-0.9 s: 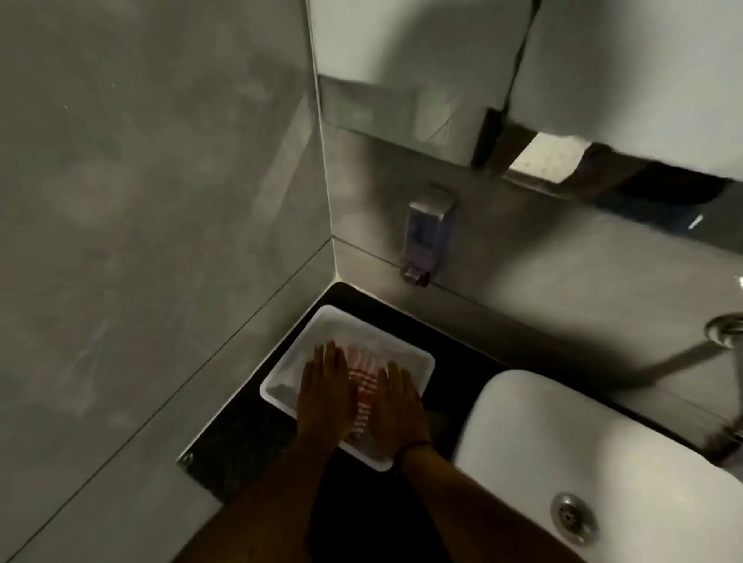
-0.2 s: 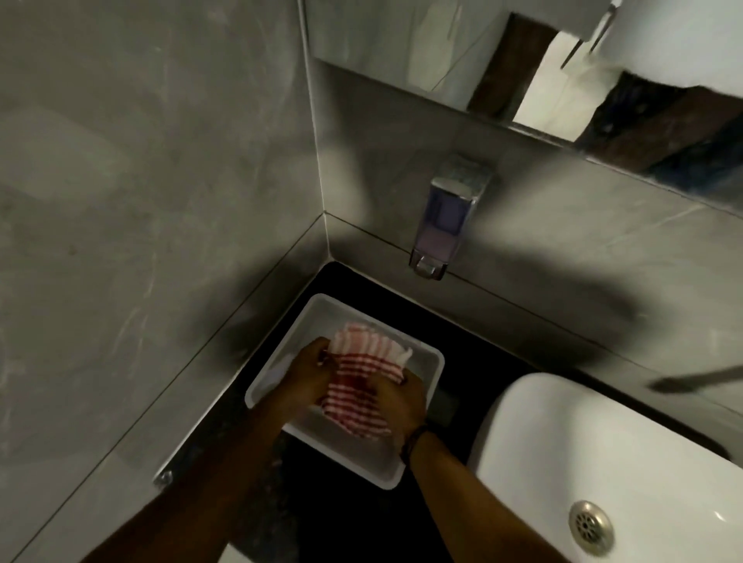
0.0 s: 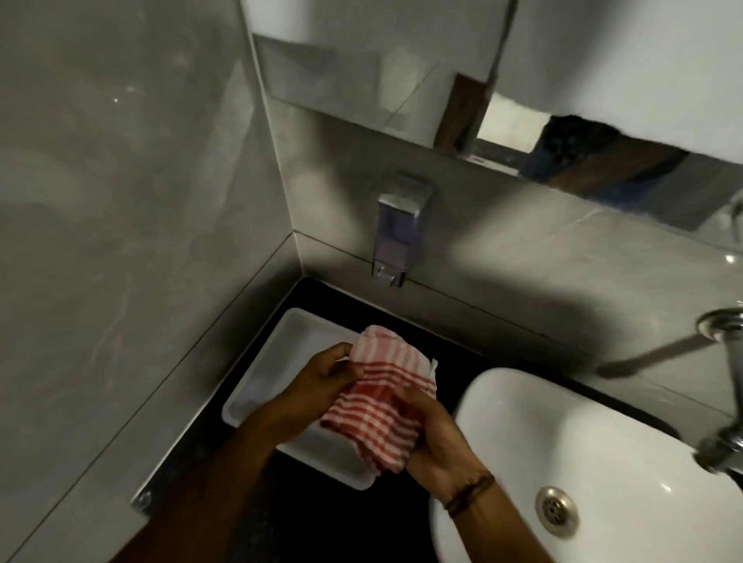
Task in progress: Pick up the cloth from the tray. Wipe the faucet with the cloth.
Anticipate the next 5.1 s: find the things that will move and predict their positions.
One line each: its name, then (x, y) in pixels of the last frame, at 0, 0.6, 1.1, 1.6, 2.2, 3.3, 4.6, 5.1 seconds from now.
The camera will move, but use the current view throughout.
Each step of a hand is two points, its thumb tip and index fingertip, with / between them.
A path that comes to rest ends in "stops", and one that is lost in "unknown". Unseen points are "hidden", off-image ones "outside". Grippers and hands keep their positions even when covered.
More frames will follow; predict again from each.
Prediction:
red and white checked cloth: (381, 397) outside outside outside outside (718, 364) (722, 377) (553, 427)
left hand: (366, 363)/(373, 357) (521, 476)/(486, 405) (533, 480)/(492, 405) (542, 473)/(503, 400) (546, 479)/(516, 398) (538, 470)/(498, 400) (521, 465)/(492, 404) unknown
right hand: (381, 395)/(377, 390) outside outside outside/(721, 353) (692, 396)/(708, 388) outside/(740, 353) outside unknown

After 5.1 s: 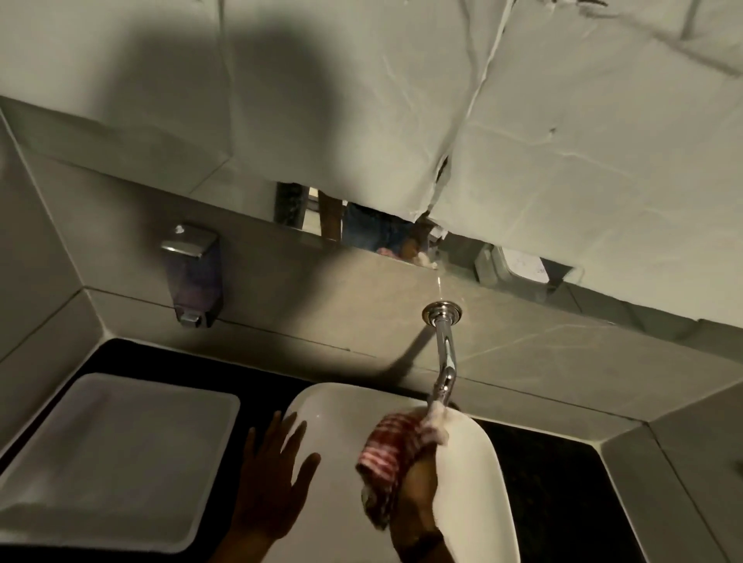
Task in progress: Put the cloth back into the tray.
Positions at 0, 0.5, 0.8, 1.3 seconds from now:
red and white checked cloth: (328, 415) (191, 508) (131, 468) (129, 469)

